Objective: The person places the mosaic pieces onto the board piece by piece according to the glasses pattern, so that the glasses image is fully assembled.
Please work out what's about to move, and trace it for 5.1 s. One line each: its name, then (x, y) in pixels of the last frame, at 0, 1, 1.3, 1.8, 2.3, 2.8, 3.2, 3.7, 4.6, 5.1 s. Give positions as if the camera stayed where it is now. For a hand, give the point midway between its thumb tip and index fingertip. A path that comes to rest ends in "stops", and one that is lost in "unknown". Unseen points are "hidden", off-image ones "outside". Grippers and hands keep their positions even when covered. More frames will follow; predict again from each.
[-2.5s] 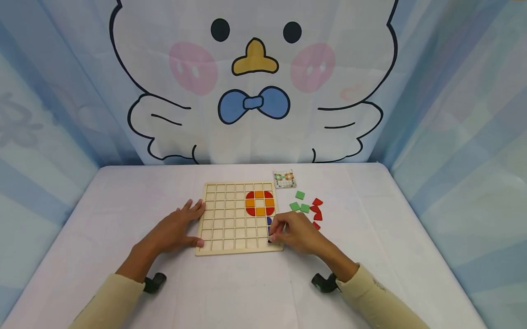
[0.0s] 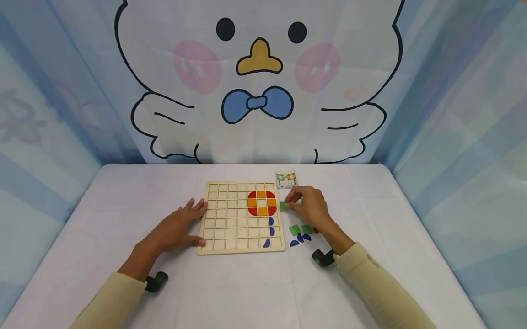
green square mosaic piece: (283, 206) (242, 204) stops
green square mosaic piece: (302, 195) (302, 195) (302, 195) (302, 195) (301, 196) (299, 196) (284, 197) (251, 199) (231, 204) (232, 203)
right hand: (286, 204) (246, 201) (245, 201) (256, 196) (293, 191) (301, 194) (286, 194) (253, 196) (234, 201) (247, 202)

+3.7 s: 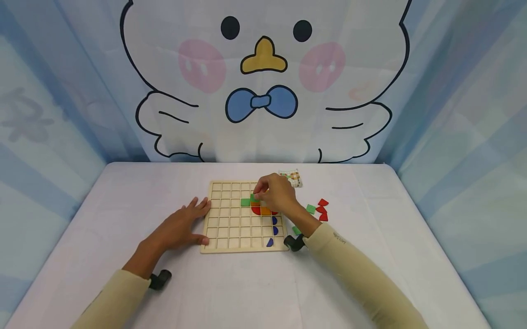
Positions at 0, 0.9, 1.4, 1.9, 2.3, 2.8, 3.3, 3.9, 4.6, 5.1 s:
green square mosaic piece: (254, 198) (234, 203) stops
red quarter-circle mosaic piece: (323, 203) (323, 203) (323, 203) (323, 203) (323, 203) (323, 203) (321, 202) (297, 196) (263, 196) (244, 195)
right hand: (256, 195) (237, 201) (250, 201) (284, 201) (309, 198) (321, 200) (320, 200) (298, 195) (265, 196) (246, 192)

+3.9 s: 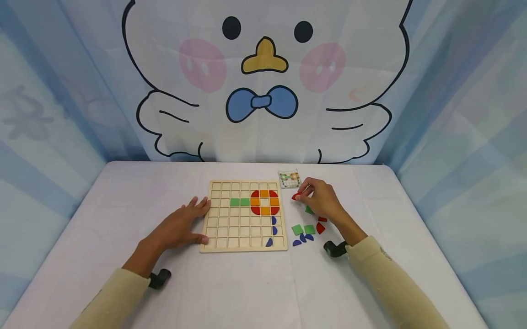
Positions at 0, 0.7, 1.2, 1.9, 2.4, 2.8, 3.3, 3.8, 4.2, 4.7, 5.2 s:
red quarter-circle mosaic piece: (296, 196) (263, 196) (244, 194) (234, 192) stops
green square mosaic piece: (310, 210) (310, 210) (310, 210) (310, 210) (310, 210) (310, 210) (310, 210) (310, 210) (308, 209) (292, 207) (266, 197)
right hand: (298, 195) (265, 196) (246, 192) (238, 191) (237, 192) (242, 192) (273, 196) (306, 203) (309, 208) (295, 204) (269, 194)

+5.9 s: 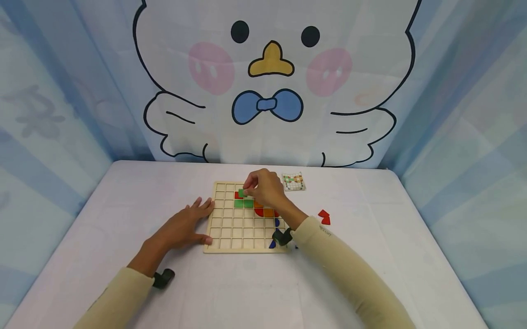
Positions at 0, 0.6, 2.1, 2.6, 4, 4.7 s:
green square mosaic piece: (242, 193) (229, 193) stops
red quarter-circle mosaic piece: (324, 214) (324, 214) (324, 214) hidden (322, 214) (298, 206)
right hand: (245, 191) (232, 190) (262, 201) (292, 202) (322, 211) (297, 204)

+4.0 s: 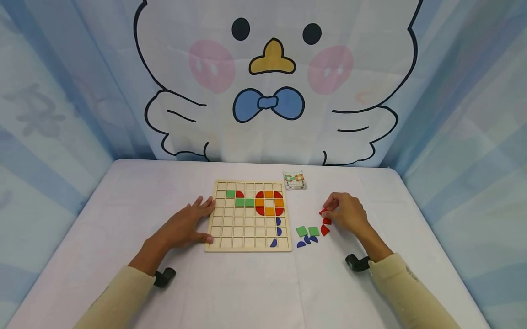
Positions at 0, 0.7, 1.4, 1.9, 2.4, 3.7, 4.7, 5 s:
red quarter-circle mosaic piece: (324, 213) (299, 204) (264, 201) (240, 195) (224, 194) stops
right hand: (323, 210) (298, 203) (265, 199) (242, 195) (228, 191) (232, 192) (279, 212) (294, 219)

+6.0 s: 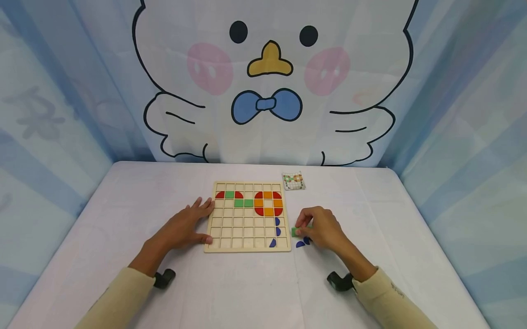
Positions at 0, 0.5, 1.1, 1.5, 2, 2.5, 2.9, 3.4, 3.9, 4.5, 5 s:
green square mosaic piece: (295, 232) (279, 221) (252, 212) (236, 206) (223, 203) stops
right hand: (297, 229) (283, 219) (257, 209) (241, 205) (227, 200) (222, 198) (222, 199) (229, 202) (247, 210) (281, 210) (310, 209)

